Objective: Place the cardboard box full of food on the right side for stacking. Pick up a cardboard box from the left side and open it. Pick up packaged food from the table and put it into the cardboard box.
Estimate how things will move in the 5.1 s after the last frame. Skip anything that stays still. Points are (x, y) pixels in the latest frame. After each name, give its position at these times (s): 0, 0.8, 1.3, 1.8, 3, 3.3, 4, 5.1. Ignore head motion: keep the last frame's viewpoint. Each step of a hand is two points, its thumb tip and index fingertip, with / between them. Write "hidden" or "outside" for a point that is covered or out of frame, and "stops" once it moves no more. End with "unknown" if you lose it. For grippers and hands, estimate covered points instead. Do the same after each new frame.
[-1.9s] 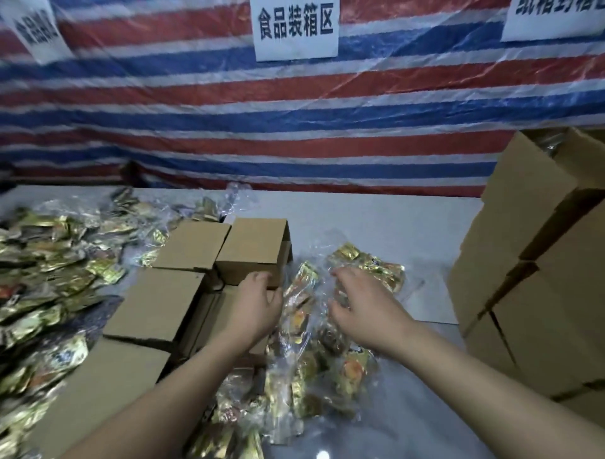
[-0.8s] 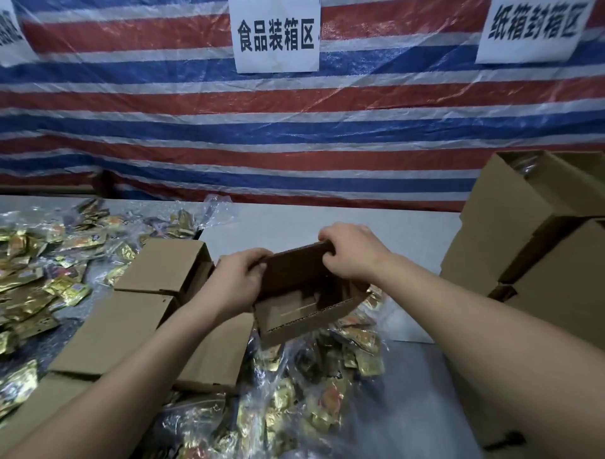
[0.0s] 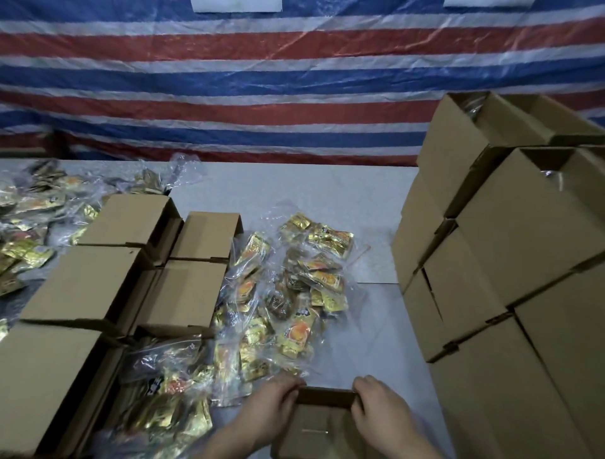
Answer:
small brown cardboard box: (319, 426) (329, 407) (329, 407) (329, 407) (331, 456) (333, 438) (336, 445) (335, 438)
clear bag of gold snack packets: (320, 275) (330, 271) (326, 248) (356, 254) (301, 442) (302, 443) (322, 441) (304, 457)
left hand: (298, 386)/(307, 378) (322, 301)/(328, 255) (329, 260)/(325, 251) (360, 279)/(356, 262) (286, 414)/(289, 413) (288, 408)/(293, 401) (295, 412)/(299, 397) (282, 332)/(283, 317)
right hand: (352, 398)/(354, 396) (356, 315)/(362, 311) (353, 306)/(356, 302) (349, 247)/(327, 255) outside/(324, 451) (323, 454)/(315, 418) (307, 457)/(310, 455) (325, 350)/(318, 364)

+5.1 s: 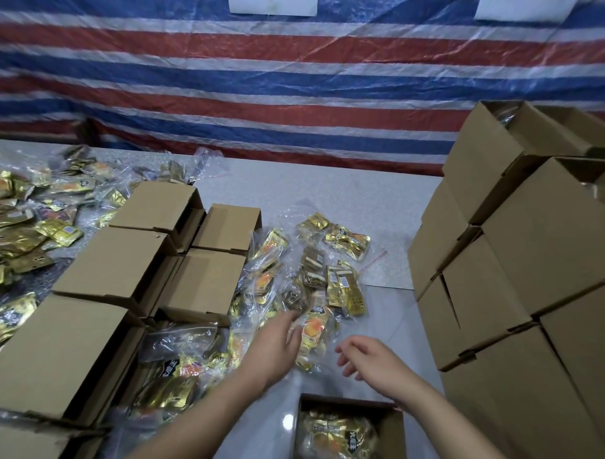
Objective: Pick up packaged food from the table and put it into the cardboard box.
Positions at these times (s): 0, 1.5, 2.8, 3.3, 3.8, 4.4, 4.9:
small brown cardboard box: (350, 431) hidden (347, 440) (351, 439) (351, 430) (376, 394) (405, 304)
clear bag of gold snack packets: (345, 290) (377, 261) (333, 445) (330, 436) (336, 424) (409, 298) (409, 298)
left hand: (301, 324)/(302, 310) (399, 224)/(385, 232) (302, 404)/(310, 395) (307, 406)/(307, 386) (306, 399)/(312, 384) (358, 366)/(331, 346) (393, 310)/(389, 303)
right hand: (343, 345)/(335, 358) (383, 279)/(387, 255) outside/(328, 446) outside/(336, 433) (318, 428)/(322, 443) (413, 384)/(403, 374) (419, 309)/(427, 285)

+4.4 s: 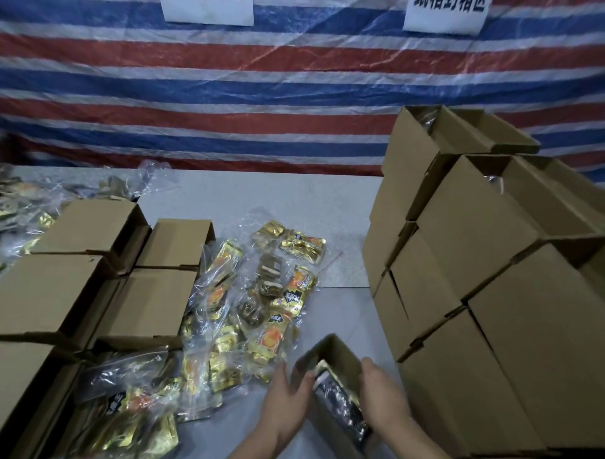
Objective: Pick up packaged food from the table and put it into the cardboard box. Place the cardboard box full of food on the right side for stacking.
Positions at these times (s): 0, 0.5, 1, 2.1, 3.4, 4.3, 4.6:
small brown cardboard box: (333, 396) (358, 302) (365, 290) (369, 299) stops
left hand: (313, 370)/(288, 354) (347, 310)/(344, 303) (360, 293)/(356, 296) (162, 311)/(164, 308) outside (263, 423)/(252, 426) (268, 389)/(264, 384)
right hand: (368, 380)/(359, 371) (370, 305)/(377, 281) (365, 305)/(362, 301) (267, 320)/(267, 312) outside (325, 448)/(319, 445) (305, 436)/(310, 412)

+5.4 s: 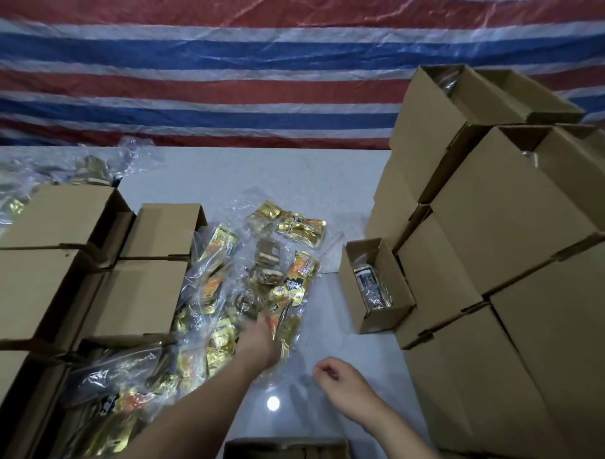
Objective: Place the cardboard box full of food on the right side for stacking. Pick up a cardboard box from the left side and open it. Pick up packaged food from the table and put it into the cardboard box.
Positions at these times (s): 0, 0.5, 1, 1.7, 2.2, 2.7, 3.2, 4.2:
small brown cardboard box: (286, 450) (286, 450) (286, 450) (308, 456) outside (313, 458) outside (306, 443)
clear bag of gold and orange snack packets: (276, 322) (317, 295) (341, 368) outside outside (295, 453) stops
clear bag of gold snack packets: hidden hidden (268, 353) (268, 353) (268, 353) (268, 353) (268, 353) (297, 335)
left hand: (274, 340)/(261, 314) (323, 323)/(323, 283) (253, 427)/(246, 377) (242, 446)/(250, 450) (250, 447)/(259, 430) (262, 428)/(269, 431) (266, 415)/(268, 405) (303, 354)/(285, 340)
right hand: (313, 374)/(311, 379) (310, 277)/(291, 279) (311, 365)/(316, 352) outside/(273, 457) outside (292, 430)/(287, 405) (310, 425)/(310, 421) (316, 354)/(318, 370)

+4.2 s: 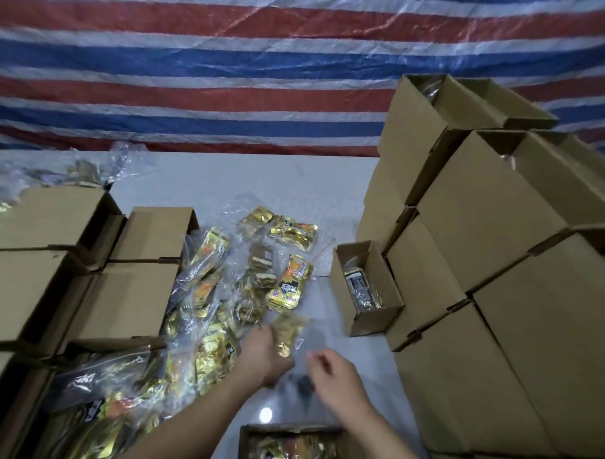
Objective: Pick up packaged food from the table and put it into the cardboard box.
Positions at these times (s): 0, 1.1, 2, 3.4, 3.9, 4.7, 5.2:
small brown cardboard box: (295, 443) outside outside (382, 365) (384, 361) (390, 355) (390, 355)
clear bag of gold snack packets: (287, 336) outside outside (385, 349) stops
left hand: (293, 355)/(276, 342) (243, 433)/(257, 433) (267, 430)/(266, 435) (378, 364)/(377, 347) (375, 368)/(375, 357) (164, 328)/(156, 383) outside
right hand: (306, 354)/(307, 369) outside (283, 454)/outside (418, 356)/(407, 342) (392, 362)/(395, 347) (268, 385)/(264, 374) (154, 396)/(154, 392)

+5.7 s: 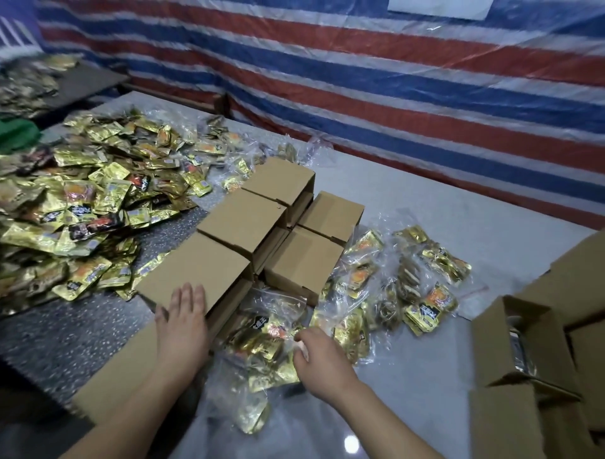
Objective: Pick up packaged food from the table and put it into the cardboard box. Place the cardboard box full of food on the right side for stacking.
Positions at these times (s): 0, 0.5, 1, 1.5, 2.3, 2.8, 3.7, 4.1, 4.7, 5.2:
small brown cardboard box: (196, 279) (358, 394) (409, 435) (415, 430) (415, 430) (415, 430) (413, 431) (417, 430) (422, 436) (425, 431)
clear bag of gold and orange snack packets: (430, 309) (430, 309) (430, 309) (430, 309) (440, 335) (509, 350) (389, 407) (389, 419) (396, 424) (394, 422)
left hand: (197, 320)/(192, 282) (319, 354)/(336, 351) (389, 383)/(396, 389) (442, 324)/(436, 323) (444, 349)/(434, 310) (514, 369)/(503, 332) (376, 382)/(380, 392) (383, 378)/(386, 385) (386, 384)/(388, 392) (392, 370)/(388, 380)
right hand: (295, 342)/(294, 338) (373, 341)/(363, 326) (441, 414)/(433, 412) (457, 372)/(461, 366) (480, 364)/(473, 361) (511, 329)/(479, 321) (401, 425)/(381, 413) (393, 438)/(385, 404) (380, 426)/(381, 424) (398, 411)/(400, 437)

